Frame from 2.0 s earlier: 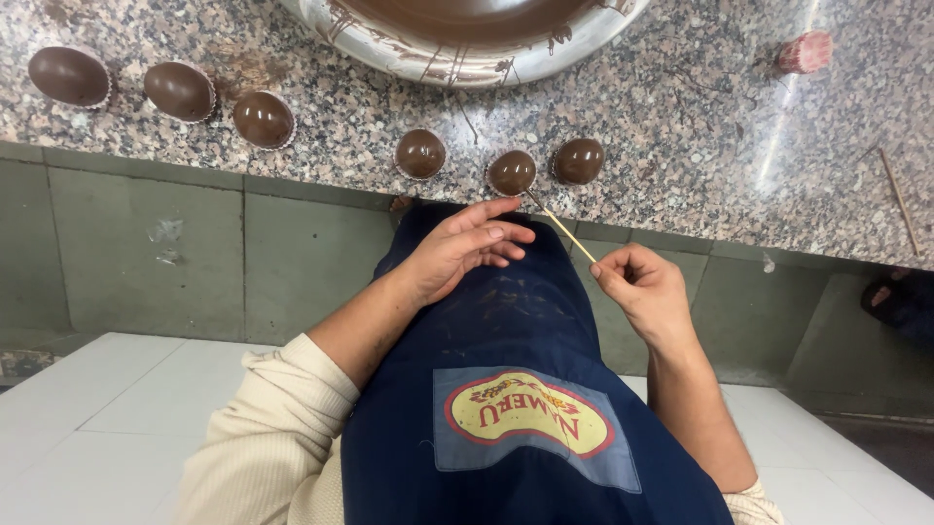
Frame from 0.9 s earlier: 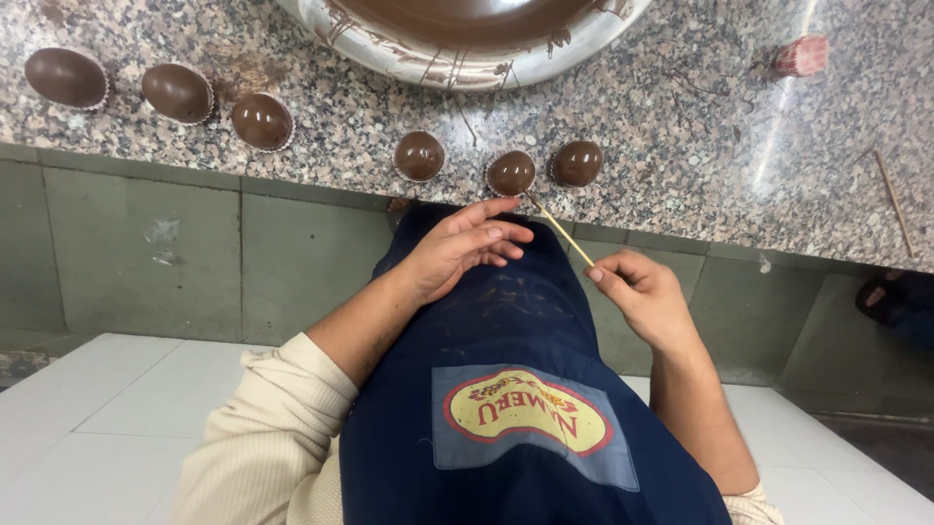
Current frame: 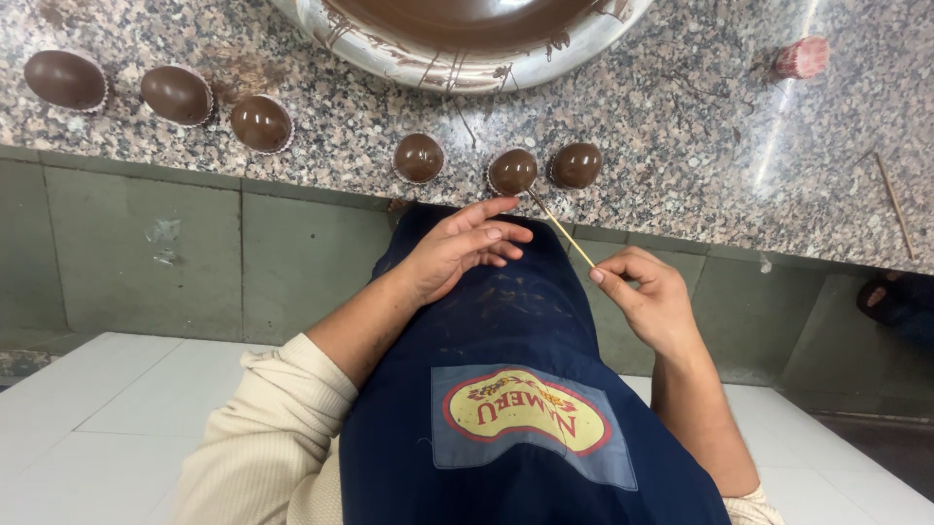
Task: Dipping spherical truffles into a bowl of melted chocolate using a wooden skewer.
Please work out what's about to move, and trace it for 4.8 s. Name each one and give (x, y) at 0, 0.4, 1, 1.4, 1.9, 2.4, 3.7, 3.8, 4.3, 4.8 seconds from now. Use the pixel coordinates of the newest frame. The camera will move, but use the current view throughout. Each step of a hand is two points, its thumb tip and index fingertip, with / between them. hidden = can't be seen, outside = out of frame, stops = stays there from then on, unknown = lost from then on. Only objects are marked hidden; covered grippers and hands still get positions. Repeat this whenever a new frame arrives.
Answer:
wooden skewer: (562, 230) (563, 231) (563, 232) (569, 233) (581, 239) (680, 187) (848, 141) (846, 121) (841, 64) (924, 23)
left hand: (494, 230)/(514, 203) (494, 228)/(513, 201) (493, 227)/(514, 201) (493, 228)/(515, 202) (490, 229)/(512, 203) (464, 238)/(482, 228) (401, 249)/(393, 250) (394, 269)/(384, 263) (368, 291)/(372, 303) (337, 251)/(353, 277)
right hand: (594, 276)/(599, 275) (598, 276)/(603, 275) (601, 278)/(609, 280) (608, 282)/(615, 282) (633, 297)/(641, 295) (723, 269)/(731, 267) (922, 211)/(926, 219) outside (925, 104)/outside outside

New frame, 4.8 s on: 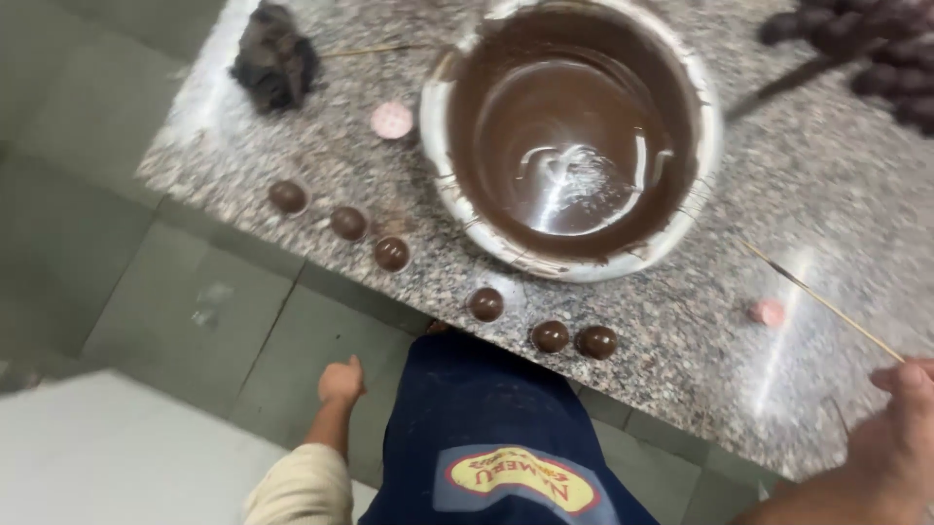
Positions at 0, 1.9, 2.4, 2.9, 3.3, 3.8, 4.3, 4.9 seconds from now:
wooden skewer: (825, 302) outside outside outside (921, 195) (593, 190) (591, 207) (607, 242)
round chocolate truffle: hidden outside outside (908, 184) (816, 224) (557, 200) (556, 193) (571, 216)
right hand: (899, 390)/(898, 391) outside outside outside (898, 100)/(900, 85) (619, 182)/(619, 171) (604, 223)/(608, 220) (623, 257)/(632, 265)

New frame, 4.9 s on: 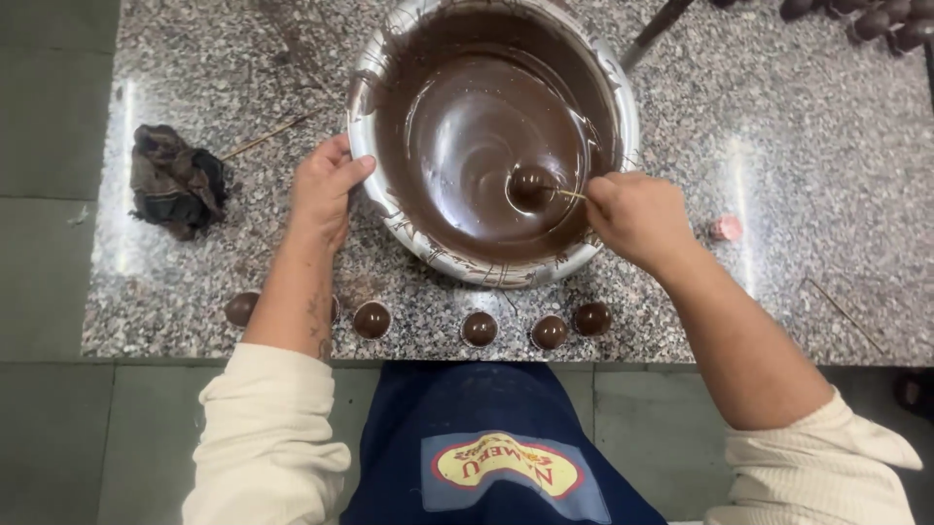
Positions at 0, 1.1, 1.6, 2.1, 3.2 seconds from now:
wooden skewer: (569, 194) (556, 215) (635, 139) (682, 139) (686, 163)
round chocolate truffle: (530, 185) (503, 187) (588, 70) (647, 66) (646, 93)
left hand: (371, 164)/(370, 137) (371, 169)/(368, 148) (291, 186)/(282, 164) (121, 337)/(104, 331) (356, 372)/(354, 372)
right hand: (588, 201)/(599, 206) (588, 227)/(583, 243) (646, 184)/(649, 176) (689, 183)/(699, 182) (691, 197)/(708, 199)

